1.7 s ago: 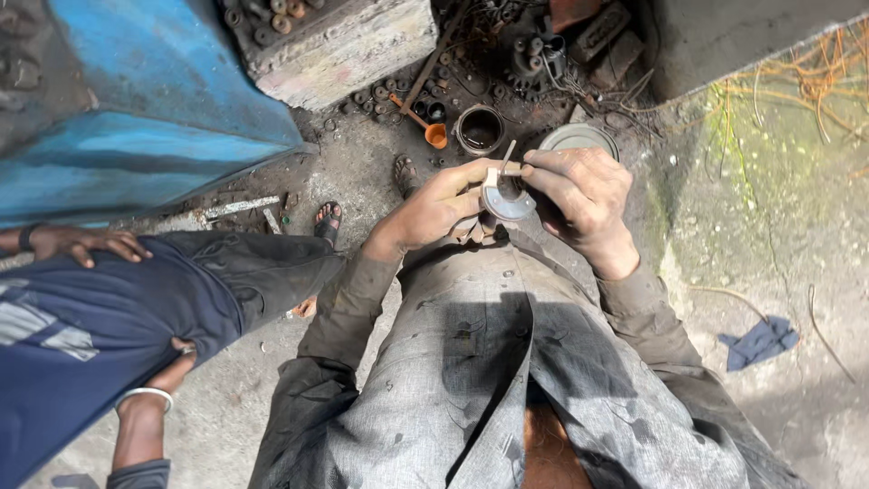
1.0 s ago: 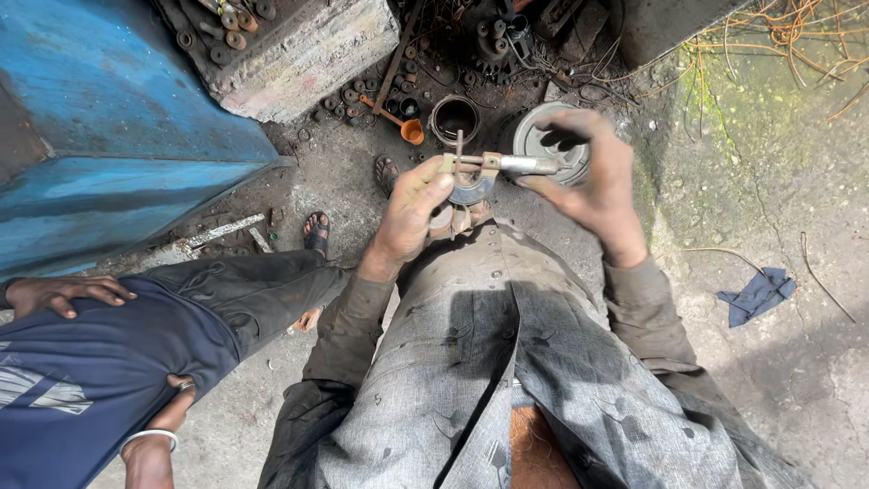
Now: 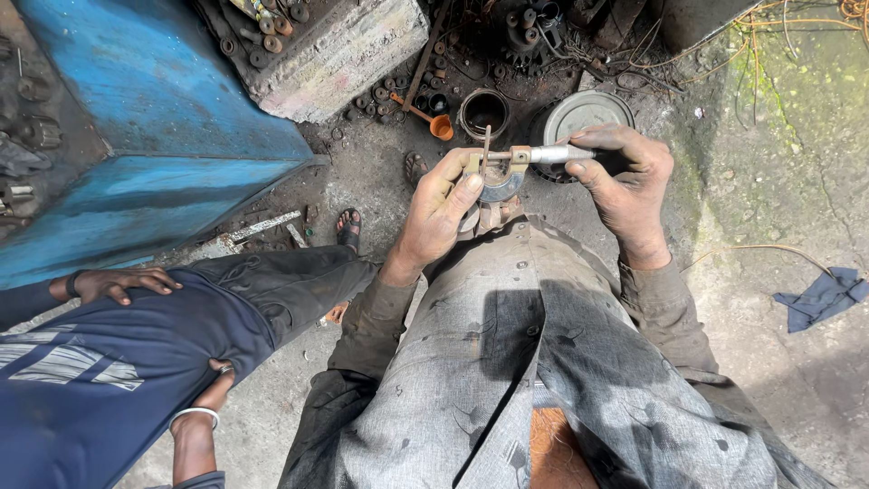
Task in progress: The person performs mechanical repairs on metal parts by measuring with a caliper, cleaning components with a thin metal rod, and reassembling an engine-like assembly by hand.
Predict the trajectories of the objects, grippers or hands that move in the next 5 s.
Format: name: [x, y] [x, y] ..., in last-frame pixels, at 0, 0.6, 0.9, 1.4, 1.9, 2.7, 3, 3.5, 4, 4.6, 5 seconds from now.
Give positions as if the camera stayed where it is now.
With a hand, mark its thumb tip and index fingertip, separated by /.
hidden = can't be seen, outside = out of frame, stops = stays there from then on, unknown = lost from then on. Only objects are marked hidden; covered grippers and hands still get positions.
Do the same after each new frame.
micrometer with blue frame: [509, 174] [509, 173] [508, 174] [510, 178] [503, 180] [514, 174] [511, 174] [512, 171] [514, 162] [517, 158] [520, 159]
grey cylindrical metal bushing: [468, 220] [466, 217] [464, 218] [461, 221] [457, 224] [462, 217] [461, 216] [461, 211] [465, 206] [468, 202] [471, 202]
left hand: [478, 176]/[496, 160] [473, 176]/[497, 160] [469, 173]/[495, 157] [464, 175]/[492, 159] [460, 175]/[487, 163] [468, 169]/[494, 157] [468, 166]/[493, 162] [469, 166]/[490, 158] [471, 158]/[494, 150] stops
right hand: [564, 164]/[577, 144] [589, 148]/[571, 130] [585, 160]/[573, 137] [603, 180]/[590, 132] [573, 172]/[578, 138] [584, 161]/[575, 145] [585, 154]/[573, 144] [587, 147]/[577, 144] [591, 140]/[578, 134] [596, 134]/[580, 132] [599, 134]/[581, 129]

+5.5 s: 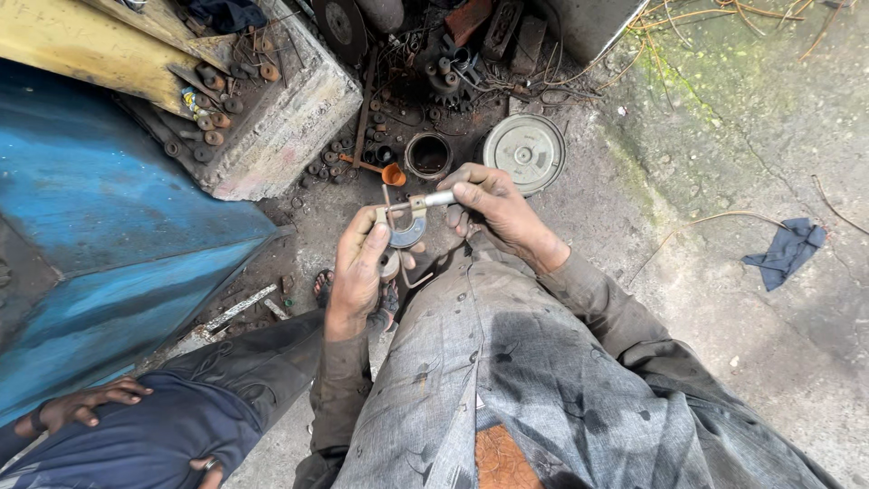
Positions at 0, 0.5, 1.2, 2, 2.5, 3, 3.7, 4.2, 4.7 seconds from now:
micrometer with blue frame: [414, 220] [396, 228] [416, 208] [273, 100] [244, 70] [257, 66] stops
thin bent metal rod: [388, 206] [368, 219] hidden hidden [288, 264] [243, 193] [249, 140] [257, 70] [188, 17]
grey cylindrical metal bushing: [388, 264] [376, 275] [390, 225] hidden hidden hidden [280, 102] [301, 97] [316, 65]
left hand: [383, 220]/[403, 213] [368, 236]/[383, 230] [405, 243]/[409, 221] [307, 248]/[315, 244] [293, 265]/[303, 262] [253, 195]/[262, 193] [265, 114]/[275, 100] [276, 80]/[291, 75] [202, 31]/[222, 28]
right hand: [458, 182]/[445, 189] [441, 225]/[424, 194] [447, 214]/[439, 202] [280, 98]/[286, 103] [263, 73]/[258, 79] [277, 119]/[279, 118] [304, 120]/[307, 119] [308, 127]/[315, 86] [312, 94]/[322, 55]

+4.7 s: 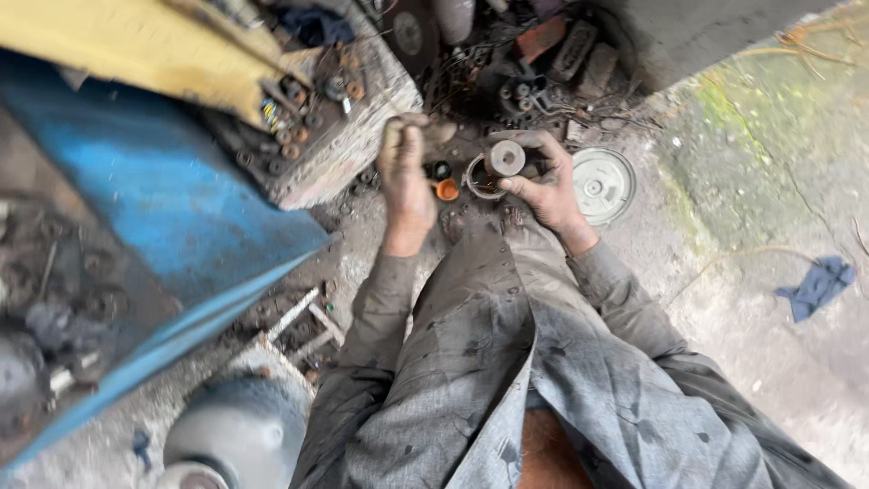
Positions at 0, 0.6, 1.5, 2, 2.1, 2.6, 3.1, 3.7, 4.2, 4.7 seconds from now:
thin bent metal rod: [396, 109] hidden hidden hidden hidden hidden hidden hidden hidden [455, 32]
grey cylindrical metal bushing: [506, 159] outside outside outside outside outside outside outside outside hidden
left hand: [409, 123]/[424, 119] [474, 58]/[477, 63] outside outside outside outside outside outside outside [477, 64]/[459, 50]
right hand: [500, 186]/[510, 149] outside outside outside outside outside outside outside outside [539, 12]/[544, 13]

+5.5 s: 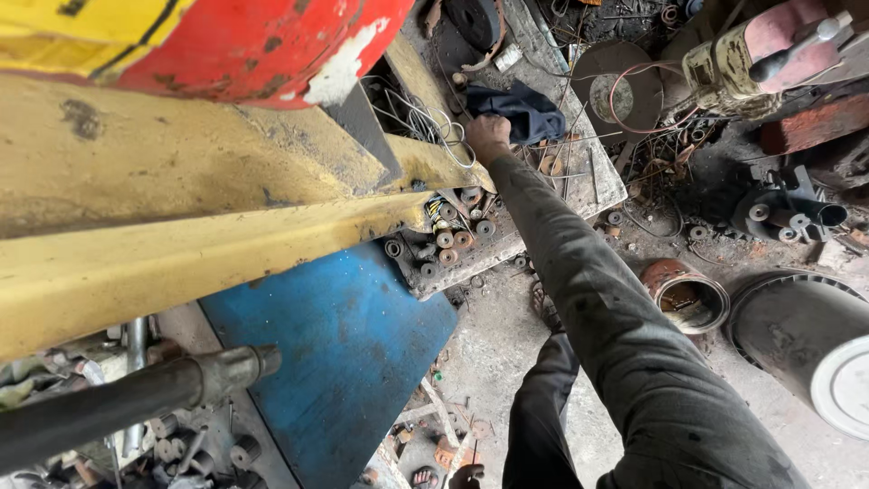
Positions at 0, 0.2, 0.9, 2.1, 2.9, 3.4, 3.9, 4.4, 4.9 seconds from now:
thin bent metal rod: [474, 452] [470, 419] [663, 323] hidden hidden hidden hidden hidden hidden
left hand: [489, 450]/[494, 437] [482, 423]/[489, 409] [675, 341]/[683, 333] outside outside outside outside outside outside
right hand: [476, 135]/[477, 136] [476, 135]/[476, 134] outside outside outside outside outside outside outside

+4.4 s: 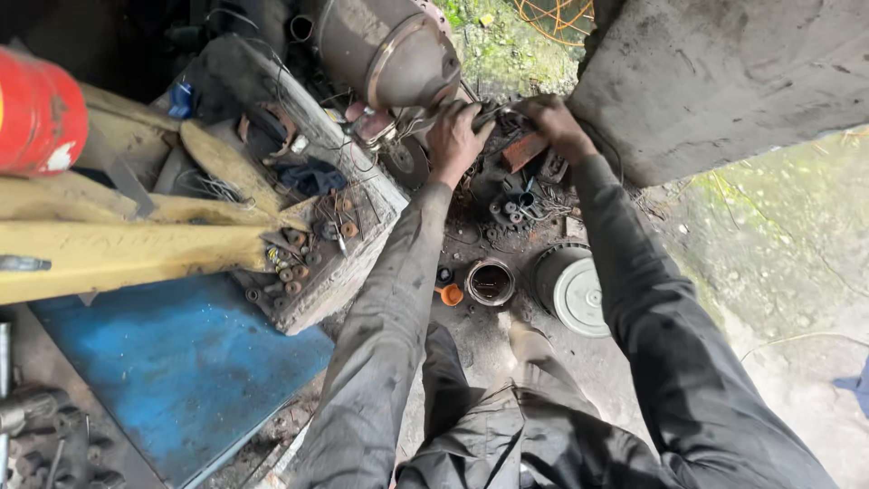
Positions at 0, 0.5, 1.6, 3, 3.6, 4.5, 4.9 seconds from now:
silver open-ended wrench: [505, 109] [491, 95] [496, 109] [521, 100] [480, 211] [337, 243] hidden
left hand: [494, 123]/[479, 107] [492, 124]/[478, 111] [491, 124]/[480, 114] [504, 114]/[495, 106] [496, 144]/[487, 111] [318, 362]/[319, 357] [346, 371]/[354, 372]
right hand: [527, 108]/[516, 106] [492, 97]/[490, 105] [506, 102]/[496, 114] [518, 100]/[517, 97] [481, 216]/[475, 223] [330, 283]/[327, 269] [331, 263]/[326, 248]

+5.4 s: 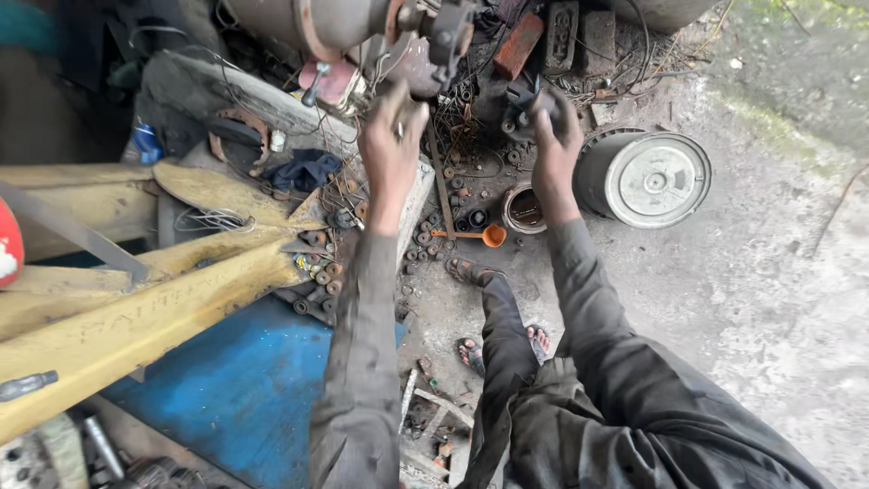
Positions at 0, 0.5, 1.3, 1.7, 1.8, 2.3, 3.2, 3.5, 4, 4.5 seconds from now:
rusty cylindrical metal bushing: [546, 106] [531, 50] [488, 48] [525, 51] [491, 33] [512, 41] [535, 40] [486, 30] [497, 43] [528, 43]
left hand: [420, 115]/[403, 91] [448, 22]/[433, 29] [459, 0]/[438, 3] outside/[434, 3] outside/[434, 2] outside/[429, 15] outside outside outside [465, 0]/[439, 7]
right hand: [541, 116]/[546, 95] [520, 44]/[519, 34] [486, 48]/[496, 31] [528, 40]/[532, 30] [503, 32]/[509, 17] [507, 47]/[519, 26] [531, 50]/[547, 25] [493, 39]/[502, 19] [496, 46]/[506, 28] [519, 47]/[533, 30]

